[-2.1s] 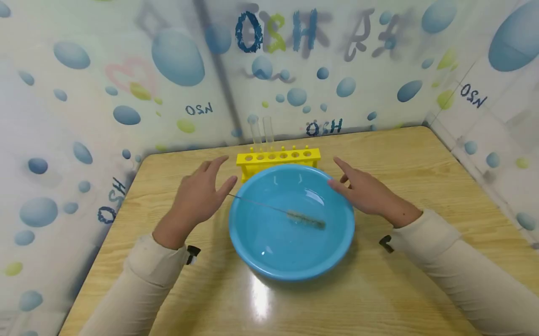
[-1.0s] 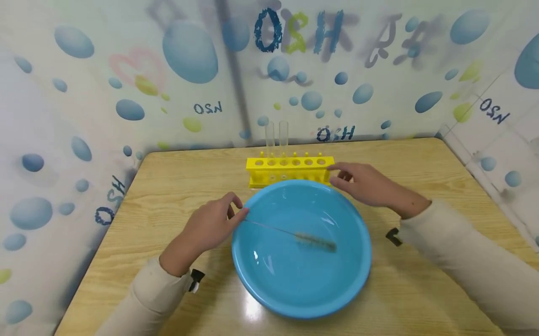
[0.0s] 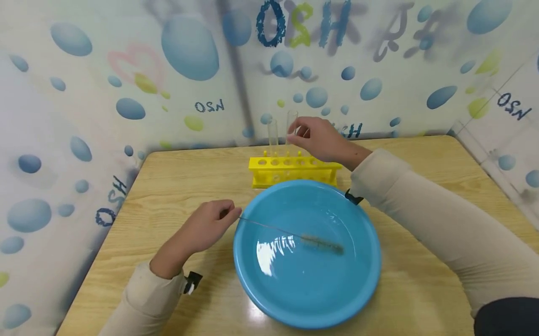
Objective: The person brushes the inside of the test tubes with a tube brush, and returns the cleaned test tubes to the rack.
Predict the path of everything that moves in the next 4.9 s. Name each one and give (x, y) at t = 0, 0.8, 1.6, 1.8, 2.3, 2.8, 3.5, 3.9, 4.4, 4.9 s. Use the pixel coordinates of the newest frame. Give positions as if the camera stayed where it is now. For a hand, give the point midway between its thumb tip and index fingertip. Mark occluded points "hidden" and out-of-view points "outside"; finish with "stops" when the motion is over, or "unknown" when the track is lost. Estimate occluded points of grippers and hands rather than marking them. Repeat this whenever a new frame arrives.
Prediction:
wire test tube brush: (289, 233) (291, 234) (277, 229) (267, 225) (251, 211) (247, 200) (251, 196) (252, 195) stops
clear glass test tube: (291, 140) (365, 152) (366, 208) stops
left hand: (232, 218) (235, 219) (222, 210) (213, 203) (192, 192) (182, 184) (186, 183) (187, 183) (187, 183) (191, 184)
right hand: (284, 137) (350, 144) (336, 203) (335, 205) (335, 205) (332, 209) stops

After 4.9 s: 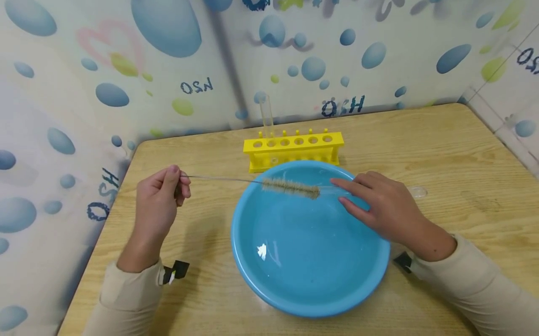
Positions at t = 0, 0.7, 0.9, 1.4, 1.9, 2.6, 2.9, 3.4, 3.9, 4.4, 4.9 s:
wire test tube brush: (248, 181) (254, 184) (257, 185) (255, 194) (252, 196) (263, 203) (272, 202) (285, 202) (296, 201) (308, 199) (319, 200)
clear glass test tube: (369, 192) (369, 192) (369, 191) (369, 195) (357, 195) (357, 200) stops
left hand: (178, 175) (182, 181) (183, 186) (186, 204) (181, 209) (193, 216) (202, 216) (216, 215) (229, 213) (239, 209) (252, 213)
right hand: (333, 194) (331, 192) (330, 192) (331, 197) (320, 198) (316, 202) stops

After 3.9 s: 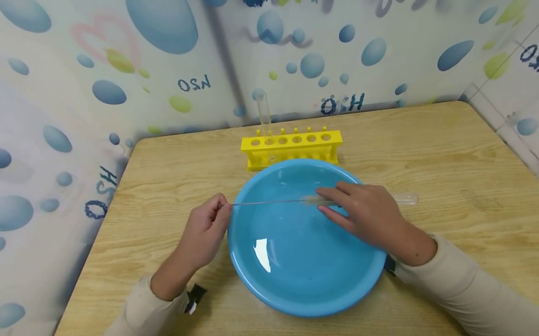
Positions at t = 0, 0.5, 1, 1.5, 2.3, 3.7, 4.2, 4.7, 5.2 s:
wire test tube brush: (293, 201) (306, 199) (316, 199) (325, 200) (341, 201) stops
left hand: (225, 212) (236, 209) (249, 213) (256, 215) (270, 215) (270, 212) (273, 213) (266, 218) (264, 214)

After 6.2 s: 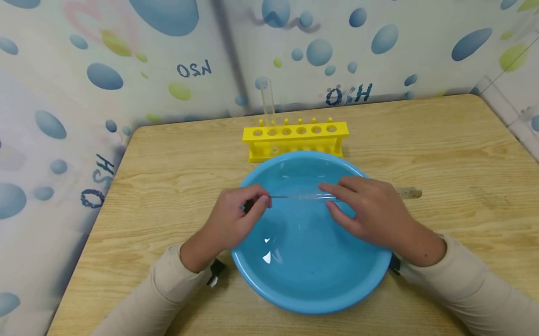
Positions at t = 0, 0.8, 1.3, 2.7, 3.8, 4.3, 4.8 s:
wire test tube brush: (344, 195) (334, 196) (341, 196) (343, 196) (341, 196) (332, 195) (327, 195)
left hand: (265, 203) (253, 208) (265, 209) (269, 213) (263, 212) (251, 209) (244, 207)

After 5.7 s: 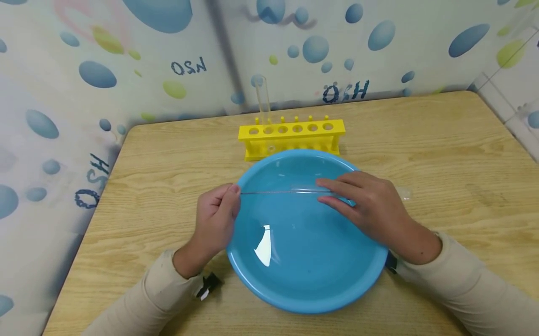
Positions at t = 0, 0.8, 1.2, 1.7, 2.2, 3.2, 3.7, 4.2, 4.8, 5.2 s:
wire test tube brush: (309, 192) (291, 189) (278, 191) (275, 192) (275, 196) (292, 201) (306, 200) (324, 199) (338, 198) (340, 198)
left hand: (230, 201) (210, 197) (196, 199) (200, 202) (204, 207) (217, 224) (230, 222) (246, 219) (259, 220) (261, 219)

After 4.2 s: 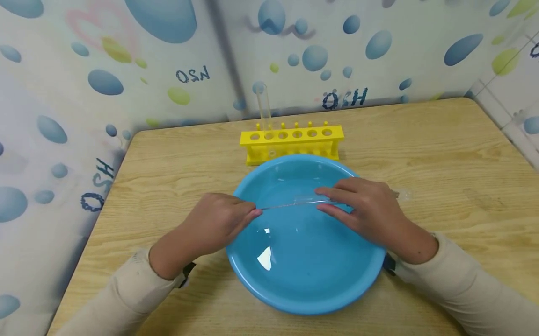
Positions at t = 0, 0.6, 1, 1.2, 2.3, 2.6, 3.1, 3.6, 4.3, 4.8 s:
wire test tube brush: (323, 202) (337, 201) stops
left hand: (246, 221) (259, 222) (261, 221) (260, 218) (255, 215) (259, 207) (258, 212) (265, 222) (259, 209) (258, 213)

